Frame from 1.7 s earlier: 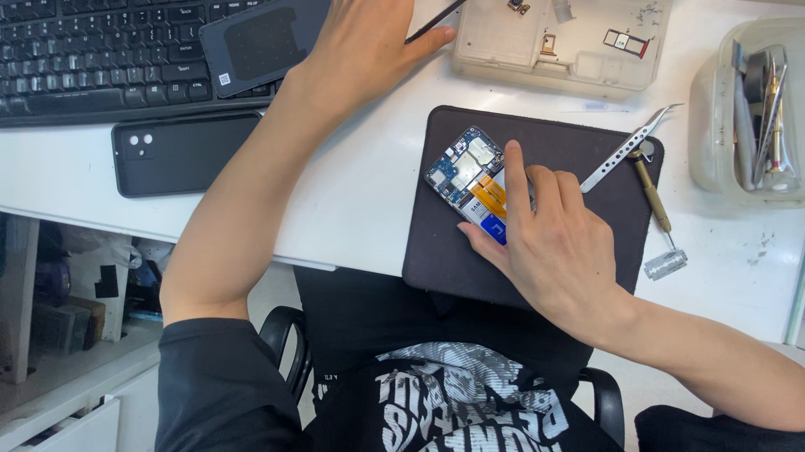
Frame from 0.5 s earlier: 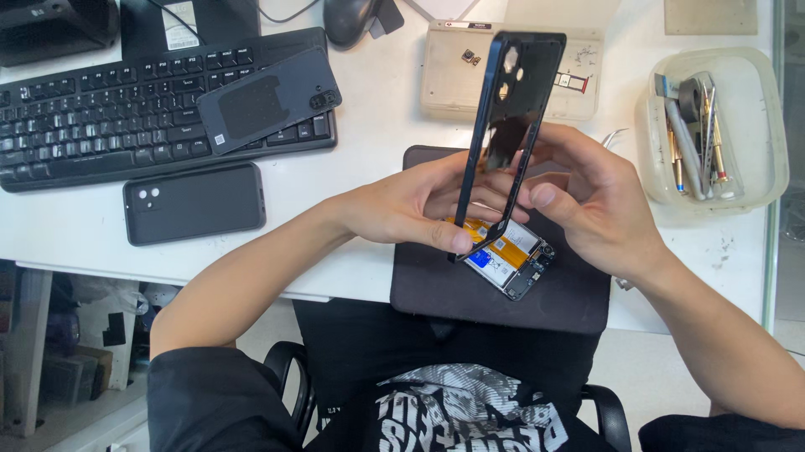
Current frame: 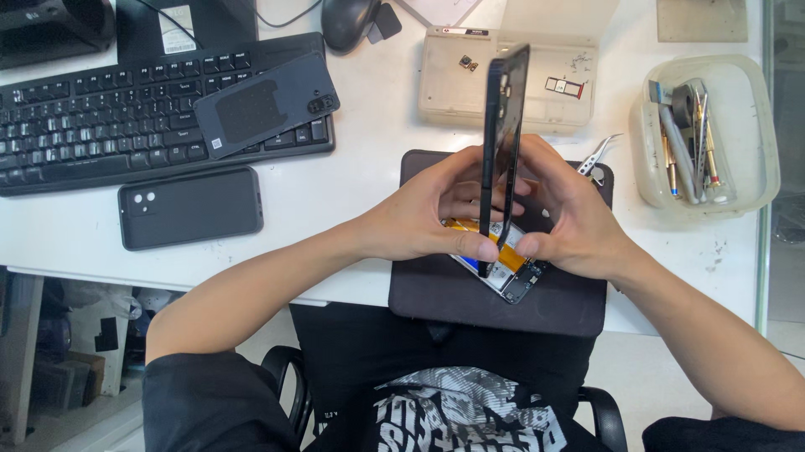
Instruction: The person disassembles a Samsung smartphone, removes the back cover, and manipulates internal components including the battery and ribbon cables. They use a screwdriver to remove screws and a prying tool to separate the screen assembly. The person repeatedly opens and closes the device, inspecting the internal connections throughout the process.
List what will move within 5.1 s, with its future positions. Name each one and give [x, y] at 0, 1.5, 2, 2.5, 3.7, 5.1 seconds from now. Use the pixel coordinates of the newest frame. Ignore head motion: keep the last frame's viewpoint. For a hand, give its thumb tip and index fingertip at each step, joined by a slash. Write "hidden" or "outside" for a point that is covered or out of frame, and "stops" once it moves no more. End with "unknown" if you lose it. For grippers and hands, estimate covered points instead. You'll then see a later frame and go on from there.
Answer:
opened smartphone body with exposed battery and circuit board: [491, 251] [476, 243] [486, 245] [501, 199] [493, 213] [507, 207]
black plastic phone midframe: [502, 157] [548, 145] [566, 149] [576, 133] [554, 152] [570, 117]
left hand: [488, 256]/[511, 153] [419, 250]/[466, 183] [438, 258]/[472, 184] [464, 189]/[465, 154] [459, 211]/[472, 162] [470, 216]/[458, 200]
right hand: [519, 252]/[492, 140] [559, 250]/[561, 143] [585, 243]/[588, 142] [587, 222]/[587, 133] [572, 242]/[576, 143] [586, 199]/[578, 96]

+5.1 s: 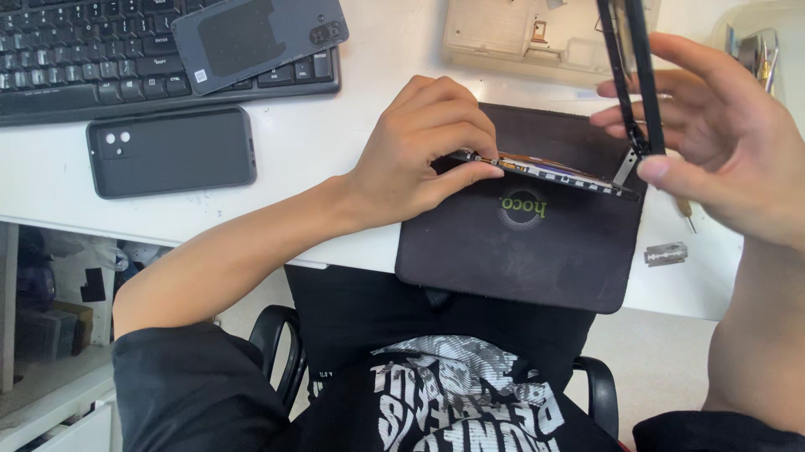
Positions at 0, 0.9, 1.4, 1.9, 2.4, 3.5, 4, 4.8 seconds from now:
opened smartphone body with exposed battery and circuit board: [541, 169] [548, 156] [537, 151] [531, 151] [533, 148] [531, 142] [537, 138] [538, 138]
black plastic phone midframe: [631, 63] [478, 29] [482, 36] stops
left hand: [495, 178]/[483, 159] [507, 154]/[493, 143] [509, 158]/[495, 144] [510, 161]/[495, 147] [511, 161]/[498, 144] [513, 154]/[498, 139] [517, 146]/[500, 132] [522, 146]/[504, 132]
right hand: [631, 165]/[642, 38] [517, 94]/outside [541, 166]/[548, 148] [537, 153]/[543, 142] [536, 150]/[542, 143] [540, 146]/[545, 133] [549, 137]/[553, 129] [547, 136]/[550, 129]

